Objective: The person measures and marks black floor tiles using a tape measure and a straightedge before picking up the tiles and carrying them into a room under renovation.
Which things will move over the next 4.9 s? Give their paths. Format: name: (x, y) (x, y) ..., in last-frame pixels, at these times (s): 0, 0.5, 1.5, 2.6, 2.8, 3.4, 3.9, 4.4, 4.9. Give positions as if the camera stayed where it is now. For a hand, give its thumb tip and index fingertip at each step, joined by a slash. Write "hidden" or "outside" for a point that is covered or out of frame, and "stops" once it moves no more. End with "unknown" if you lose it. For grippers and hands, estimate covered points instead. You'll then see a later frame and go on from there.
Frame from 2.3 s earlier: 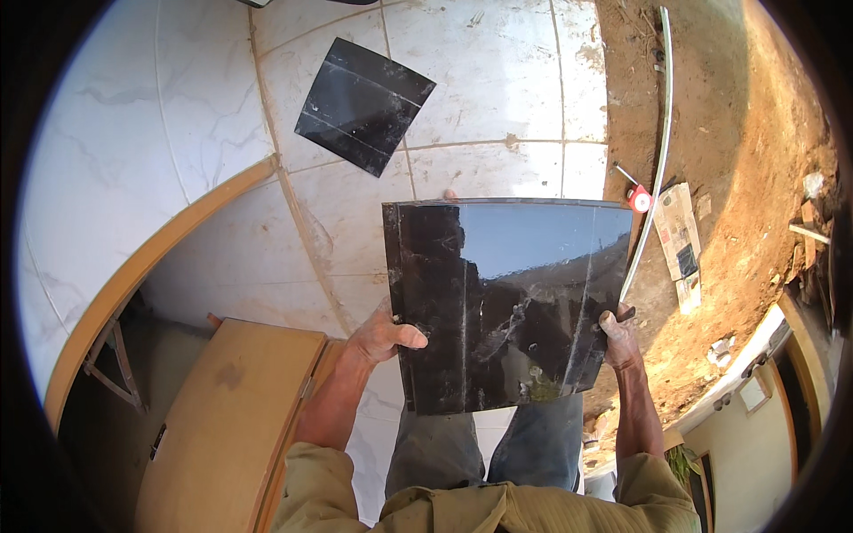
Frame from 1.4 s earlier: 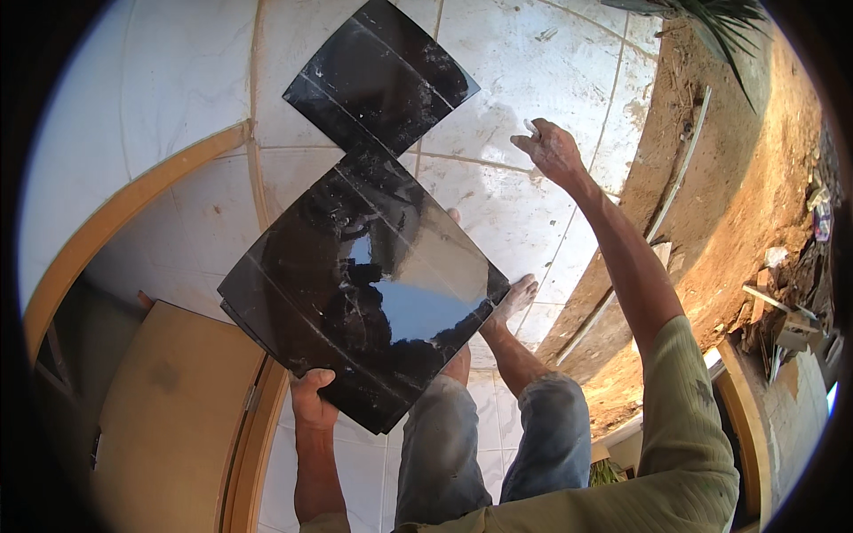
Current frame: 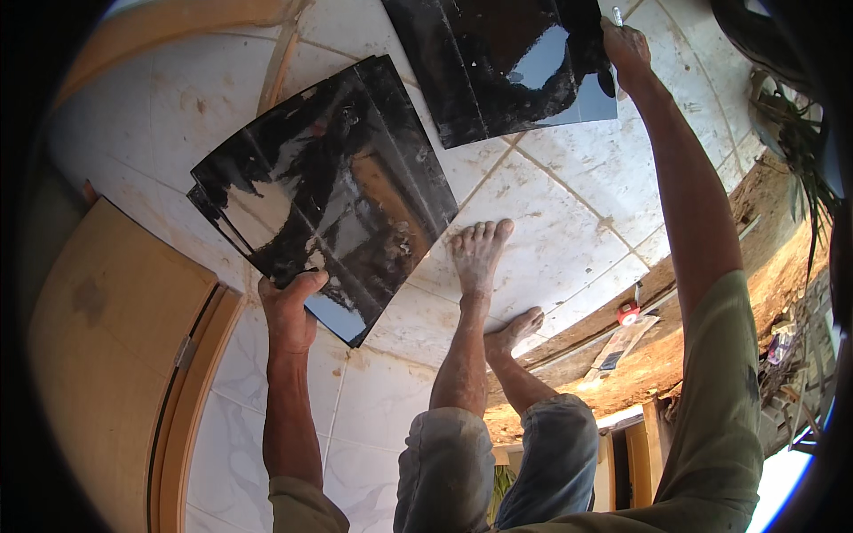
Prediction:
stack of glossy black tiles: (331, 193) (326, 200) (372, 239) (397, 469) (426, 479) (563, 440) (509, 441) (373, 433) (292, 413)
single glossy black tile: (507, 53) (490, 56) (715, 227) (598, 458) (609, 485) (570, 486) (478, 506) (327, 470) (273, 423)
marker pen: (617, 17) (676, 51) (837, 293) (749, 349) (757, 350) (719, 352) (717, 385) (490, 344) (407, 204)
left hand: (321, 275)/(305, 244) (319, 275)/(306, 246) (349, 301)/(348, 285) (453, 524)/(464, 467) (473, 528)/(483, 475) (499, 530)/(487, 464) (454, 511)/(453, 460) (369, 496)/(372, 471) (323, 475)/(321, 454)
right hand: (598, 26)/(610, 32) (594, 6)/(593, 31) (794, 249)/(787, 209) (740, 381)/(723, 345) (748, 382)/(730, 337) (706, 383)/(696, 313) (652, 411)/(659, 316) (434, 353)/(447, 322) (369, 211)/(421, 215)

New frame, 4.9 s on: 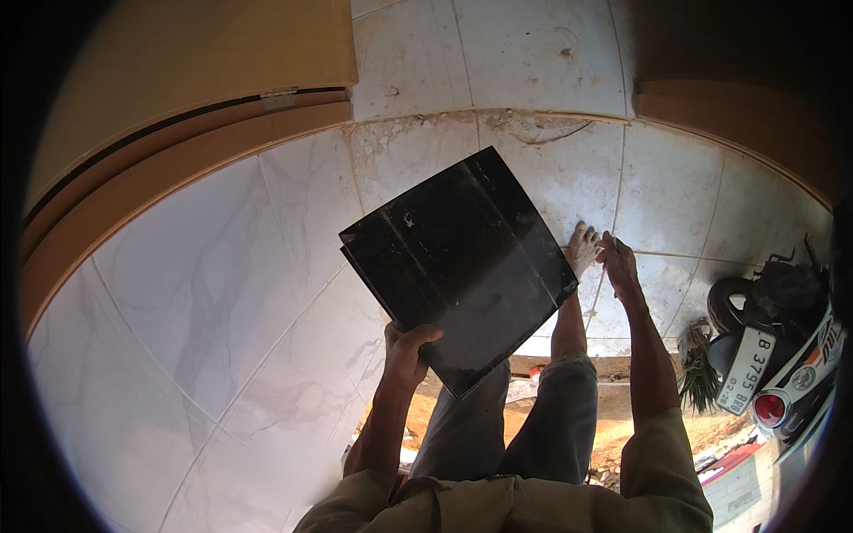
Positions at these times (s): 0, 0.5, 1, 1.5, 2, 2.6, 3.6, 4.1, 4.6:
stack of glossy black tiles: (460, 266) (458, 267) (464, 266) (473, 275) (516, 318) (550, 335) (554, 415) (467, 464) (300, 387)
single glossy black tile: (461, 264) (459, 265) (466, 264) (475, 273) (518, 317) (551, 335) (555, 414) hidden hidden
long pale straightedge: (619, 380) (619, 380) (619, 380) (619, 380) (619, 380) (508, 350) (538, 431) (586, 343) (602, 250)
marker pen: (613, 244) (589, 315) (566, 367) (547, 403) (543, 388) (540, 374) hidden hidden hidden
left hand: (433, 333)/(439, 313) (449, 310)/(446, 300) (451, 304)/(448, 288) (447, 304)/(442, 283) (490, 339)/(485, 318) (544, 367)/(535, 343) (530, 434)/(535, 416) (437, 478)/(436, 461) (293, 410)/(269, 371)
right hand: (607, 232)/(599, 247) (640, 292)/(642, 307) (595, 361)/(593, 371) (543, 404)/(536, 408) (504, 415)/(497, 417) (537, 375)/(536, 378) (491, 441)/(498, 440) (540, 448)/(543, 441) (584, 442)/(590, 430)

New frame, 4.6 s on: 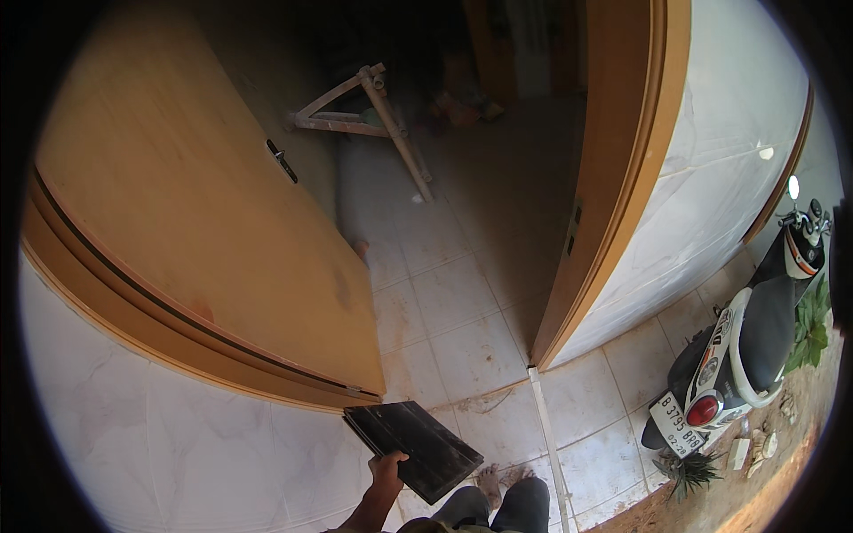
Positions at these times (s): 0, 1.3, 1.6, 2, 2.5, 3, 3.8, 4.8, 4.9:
stack of glossy black tiles: (413, 448) (351, 218) (376, 208) (407, 177) (426, 149) (432, 119) (386, 102) (364, 90) (363, 87)
long pale straightedge: (550, 453) (560, 227) (579, 187) (562, 105) (506, 78) (462, 60) (425, 39) (419, 26) (419, 23)
left hand: (408, 457)/(400, 447) (345, 222)/(345, 221) (368, 211)/(367, 211) (408, 180)/(406, 182) (433, 146)/(431, 151) (440, 113)/(438, 118) (392, 97)/(391, 101) (366, 87)/(364, 90) (365, 85)/(363, 88)
right hand: (569, 518)/(573, 516) (521, 301)/(526, 301) (533, 244)/(544, 245) (549, 136)/(554, 135) (512, 95)/(515, 94) (474, 73)/(474, 72) (428, 51)/(430, 50) (416, 36)/(419, 36) (415, 33)/(418, 34)

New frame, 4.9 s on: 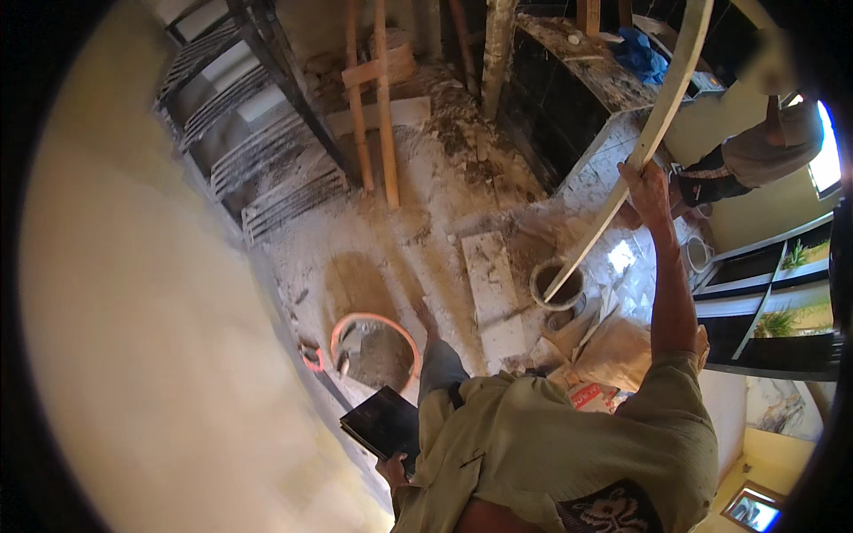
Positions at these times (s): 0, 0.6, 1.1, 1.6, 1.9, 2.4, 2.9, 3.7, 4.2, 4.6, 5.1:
stack of glossy black tiles: (382, 426) (320, 298) (344, 196) (355, 160) (359, 148) (359, 161) (364, 153) (375, 133) (375, 140) (380, 155) (441, 194)
long pale straightedge: (662, 120) (585, 58) (554, 29) (541, 47) (543, 57) (533, 55) (525, 54) (510, 42) stops
marker pen: hidden hidden hidden hidden hidden hidden (522, 59) hidden hidden hidden (409, 435)
left hand: (404, 453)/(396, 447) (324, 325)/(321, 323) (353, 196)/(347, 195) (350, 175)/(343, 171) (354, 157)/(348, 156) (348, 171)/(343, 171) (355, 164)/(352, 161) (360, 142)/(360, 139) (356, 141)/(349, 139) (357, 150)/(362, 148) (422, 187)/(421, 180)
right hand: (621, 168)/(628, 171) (538, 51)/(545, 56) (516, 44)/(523, 47) (514, 54)/(517, 57) (519, 55)/(519, 58) (511, 68)/(512, 67) (524, 64)/(527, 62) (557, 66)/(568, 61) (448, 333)/(449, 337) (383, 356)/(382, 360) (412, 437)/(410, 437)

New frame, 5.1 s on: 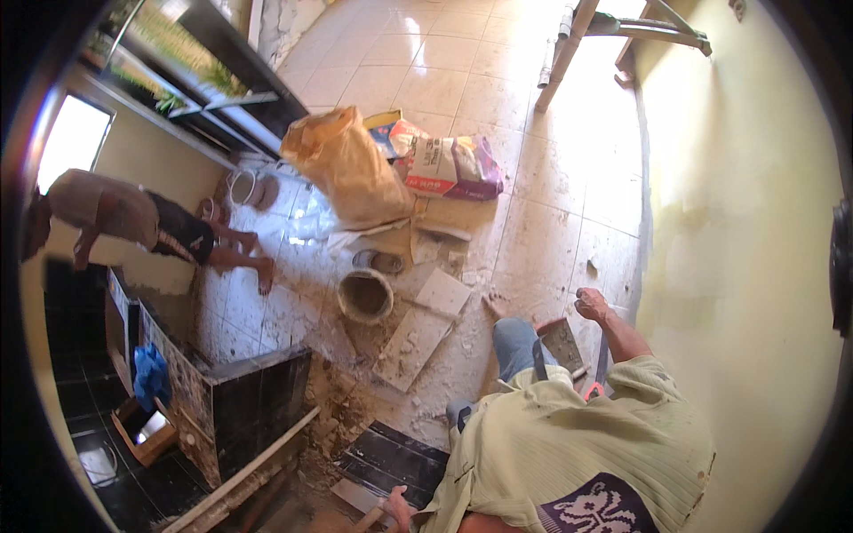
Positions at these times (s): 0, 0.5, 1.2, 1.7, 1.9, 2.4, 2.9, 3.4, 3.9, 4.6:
stack of glossy black tiles: (393, 464) (413, 313) (426, 123) (418, 51) (418, 18) outside outside outside outside outside
marker pen: (581, 302) (628, 194) hidden hidden hidden hidden hidden hidden outside hidden
left hand: (402, 481)/(398, 483) (415, 334)/(396, 334) (428, 129)/(417, 134) (419, 52)/(406, 58) (420, 19)/(408, 23) outside outside outside outside outside
right hand: (581, 299)/(583, 299) (628, 193)/(629, 193) (626, 192)/(627, 196) (593, 113)/(596, 119) (573, 88)/(575, 94) (524, 41)/(524, 46) (586, 14)/(586, 18) (592, 3)/(592, 5) outside outside

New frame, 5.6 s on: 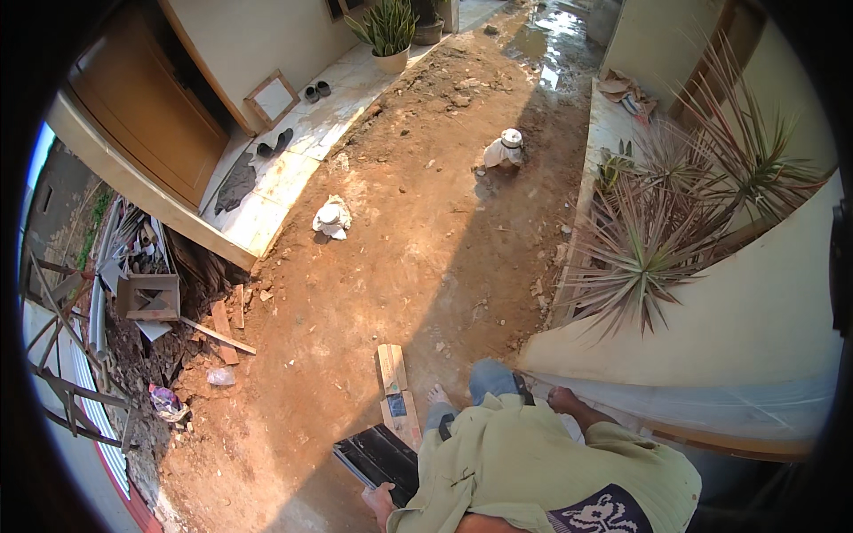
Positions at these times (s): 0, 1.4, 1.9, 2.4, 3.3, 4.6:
stack of glossy black tiles: (380, 462) (367, 166) (385, 115) (423, 76) (462, 31) (476, 11)
left hand: (394, 481)/(387, 476) (362, 171)/(357, 172) (382, 115)/(377, 118) (422, 75)/(418, 77) (462, 30)/(457, 31) (476, 9)/(473, 10)
right hand: (551, 401)/(555, 400) (532, 214)/(534, 216) (527, 160)/(530, 162) (543, 86)/(547, 88) (560, 57)/(563, 60) (535, 15)/(536, 15)

